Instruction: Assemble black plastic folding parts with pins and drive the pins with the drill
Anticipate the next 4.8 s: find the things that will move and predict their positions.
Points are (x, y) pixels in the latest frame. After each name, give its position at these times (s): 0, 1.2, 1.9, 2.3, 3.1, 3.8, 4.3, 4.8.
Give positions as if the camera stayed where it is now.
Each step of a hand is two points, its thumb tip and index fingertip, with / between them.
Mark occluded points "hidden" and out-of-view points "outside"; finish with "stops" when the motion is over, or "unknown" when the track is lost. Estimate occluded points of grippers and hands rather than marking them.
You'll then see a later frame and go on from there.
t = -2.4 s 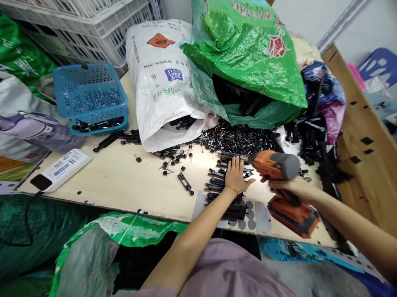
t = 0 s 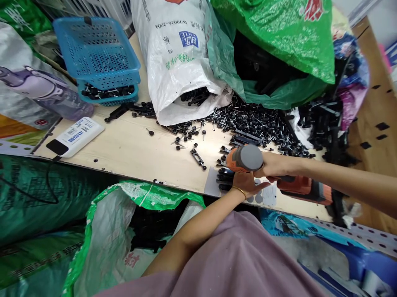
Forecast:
orange and grey cordless drill: (272, 171) (262, 203) (315, 152) (304, 149) (310, 162) (303, 170) (315, 192) (306, 189)
left hand: (269, 184)/(256, 171) (263, 200)/(255, 175) (256, 146)/(256, 133) (255, 147)/(255, 134) (256, 148)/(256, 135) (248, 155)/(250, 143) (247, 168)/(248, 154) (246, 168)/(248, 155)
right hand: (256, 177)/(256, 176) (251, 209)/(249, 202) (287, 156)/(285, 152) (286, 158)/(285, 155) (289, 170)/(285, 166) (285, 180)/(281, 177) (291, 195)/(286, 189) (284, 194)/(278, 189)

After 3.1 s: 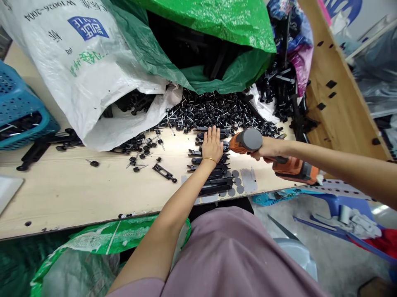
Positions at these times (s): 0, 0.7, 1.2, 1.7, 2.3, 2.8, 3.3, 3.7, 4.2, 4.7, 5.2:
orange and grey cordless drill: (269, 152) (261, 165) (276, 192) (268, 189) (278, 212) (304, 197) (326, 183) (324, 179) (313, 181) stops
bunch of black folding assemblies: (212, 167) (212, 167) (212, 167) (212, 167) (212, 167) (212, 167) (212, 167) (212, 167) (211, 164) (210, 162) (218, 159)
left hand: (223, 143)/(219, 129) (217, 154)/(215, 140) (219, 168)/(216, 153) (219, 168)/(217, 153) unknown
right hand: (256, 160)/(252, 156) (253, 173)/(250, 170) (261, 189)/(256, 183) (255, 188)/(250, 183) (264, 207)/(260, 202) unknown

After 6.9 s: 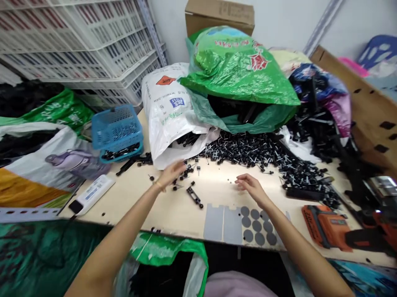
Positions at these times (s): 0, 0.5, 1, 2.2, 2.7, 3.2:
right hand: (239, 180)/(238, 179) (259, 118)/(263, 114) (241, 113)/(246, 104) (335, 264)/(324, 252) unknown

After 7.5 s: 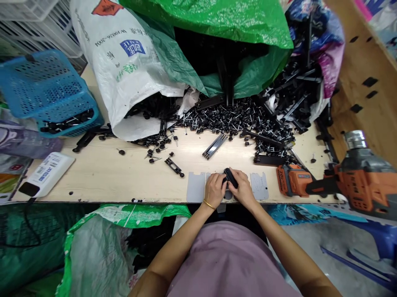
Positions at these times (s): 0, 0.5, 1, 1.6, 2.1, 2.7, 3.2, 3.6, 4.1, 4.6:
long black plastic channel: (231, 178) (230, 180) (231, 178) (232, 178) (231, 180) (233, 178) (235, 186) (237, 188) (223, 183) (232, 180)
black forked plastic arm: (269, 159) (269, 159) (269, 159) (269, 159) (269, 159) (269, 159) (269, 159) (265, 151) (253, 164) (254, 161)
left hand: (225, 181)/(227, 177) (221, 183)/(222, 179) (222, 177)/(224, 173) (224, 175)/(227, 170) (225, 173)/(227, 168) (225, 174)/(227, 167) (220, 184)/(218, 170) (236, 193)/(245, 188) (227, 171)/(226, 170) (236, 185)/(235, 175)
right hand: (231, 182)/(228, 168) (230, 184)/(226, 170) (230, 184)/(227, 169) (230, 184)/(227, 168) (231, 184)/(228, 166) (233, 182)/(231, 167) (268, 137)/(266, 134) (260, 157)/(265, 153) (252, 162)/(249, 170) (250, 162)/(245, 164)

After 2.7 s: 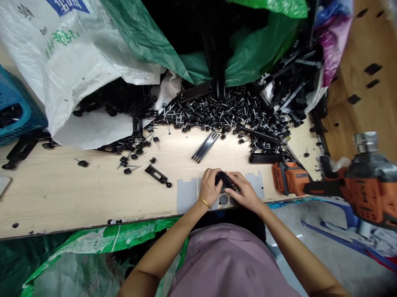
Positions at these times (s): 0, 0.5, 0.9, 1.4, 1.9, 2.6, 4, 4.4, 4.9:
short black plastic link: (218, 178) (214, 187) (217, 182) (215, 186) hidden hidden (209, 193) stops
long black plastic channel: (229, 183) (232, 192) (234, 195) (219, 192) (228, 188) (232, 203) (224, 181) stops
black forked plastic arm: (267, 158) (267, 158) (263, 153) (251, 167) (253, 167) (246, 176) (255, 186) stops
left hand: (220, 179)/(222, 172) (216, 192)/(212, 178) (234, 201)/(243, 195) (223, 181)/(221, 177) (234, 195)/(232, 182) (233, 215)/(234, 196) (224, 180)/(233, 177) (224, 185)/(233, 175) (226, 187)/(234, 176)
right hand: (229, 189)/(226, 172) (265, 135)/(263, 130) (260, 162)/(265, 156) (251, 168)/(247, 175) (251, 172)/(244, 171) (245, 182)/(241, 186) (252, 193)/(251, 197) (237, 190)/(235, 175) (238, 189)/(234, 176)

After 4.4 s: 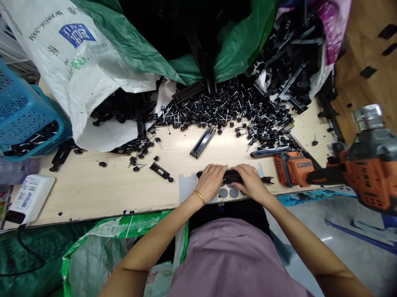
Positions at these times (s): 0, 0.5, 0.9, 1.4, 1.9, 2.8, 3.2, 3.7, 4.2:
short black plastic link: (207, 186) (207, 186) (206, 186) (206, 186) (206, 185) (205, 182) (208, 184) (206, 179) (202, 173)
long black plastic channel: (225, 175) (225, 174) (217, 175) (217, 175) (216, 174) (217, 171) (218, 171) (218, 169) (218, 166)
black-headed metal pin: hidden hidden (219, 127) (217, 133) (195, 175) hidden hidden hidden hidden
black-headed metal pin: hidden hidden (236, 136) (240, 166) (234, 173) hidden hidden hidden hidden
left hand: (221, 178)/(230, 168) (223, 180)/(230, 169) (219, 134)/(221, 134) (219, 137)/(220, 133) (195, 177)/(197, 173) (196, 180)/(197, 174) (207, 180)/(200, 173) (208, 181)/(194, 168) (208, 179)/(198, 165)
right hand: (234, 183)/(232, 169) (235, 181)/(231, 169) (236, 138)/(235, 135) (243, 168)/(244, 163) (237, 178)/(232, 172) (240, 183)/(235, 173) (238, 179)/(235, 168) (237, 180)/(235, 168) (237, 179)/(232, 166)

